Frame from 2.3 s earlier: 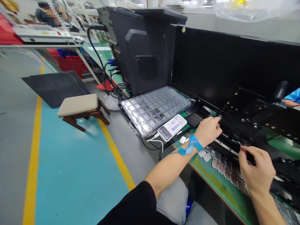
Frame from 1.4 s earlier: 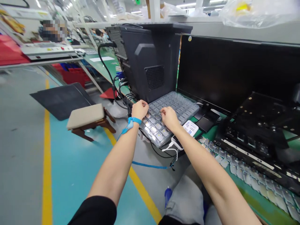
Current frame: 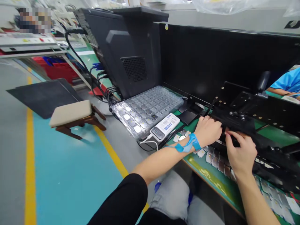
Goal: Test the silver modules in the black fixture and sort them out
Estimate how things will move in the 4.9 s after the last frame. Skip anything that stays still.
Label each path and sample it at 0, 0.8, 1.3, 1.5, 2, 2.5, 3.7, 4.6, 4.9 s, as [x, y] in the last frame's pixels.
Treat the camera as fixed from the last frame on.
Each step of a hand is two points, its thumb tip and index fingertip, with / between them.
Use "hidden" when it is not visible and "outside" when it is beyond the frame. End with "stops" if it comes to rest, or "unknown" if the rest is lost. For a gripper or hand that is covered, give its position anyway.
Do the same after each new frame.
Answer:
left hand: [223, 129]/[220, 129] [138, 104]/[138, 104] [143, 104]/[141, 105] [168, 138]/[171, 136] [248, 224]/[261, 208] outside/[278, 224] [227, 135]/[227, 135] stops
right hand: [229, 135]/[229, 133] [162, 113]/[158, 112] [165, 142]/[162, 137] [210, 179]/[206, 170] outside/[289, 221] outside [237, 141]/[233, 138] [235, 139]/[231, 136] [234, 140]/[229, 137]

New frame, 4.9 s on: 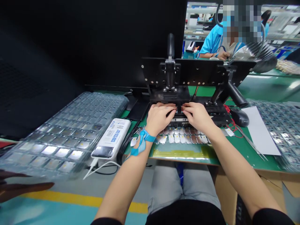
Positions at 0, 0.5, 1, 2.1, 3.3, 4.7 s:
small silver module: hidden hidden [220, 142] [165, 111] hidden hidden
small silver module: hidden hidden [214, 143] [148, 112] hidden hidden
left hand: [175, 111]/[176, 110] [192, 132]/[194, 126] [215, 152]/[211, 145] [149, 114]/[152, 111] [155, 111]/[158, 110] [156, 111]/[160, 109]
right hand: [183, 110]/[180, 110] [218, 133]/[212, 128] [225, 151]/[218, 145] [166, 113]/[164, 111] [165, 116]/[163, 112] [233, 116]/[235, 110]

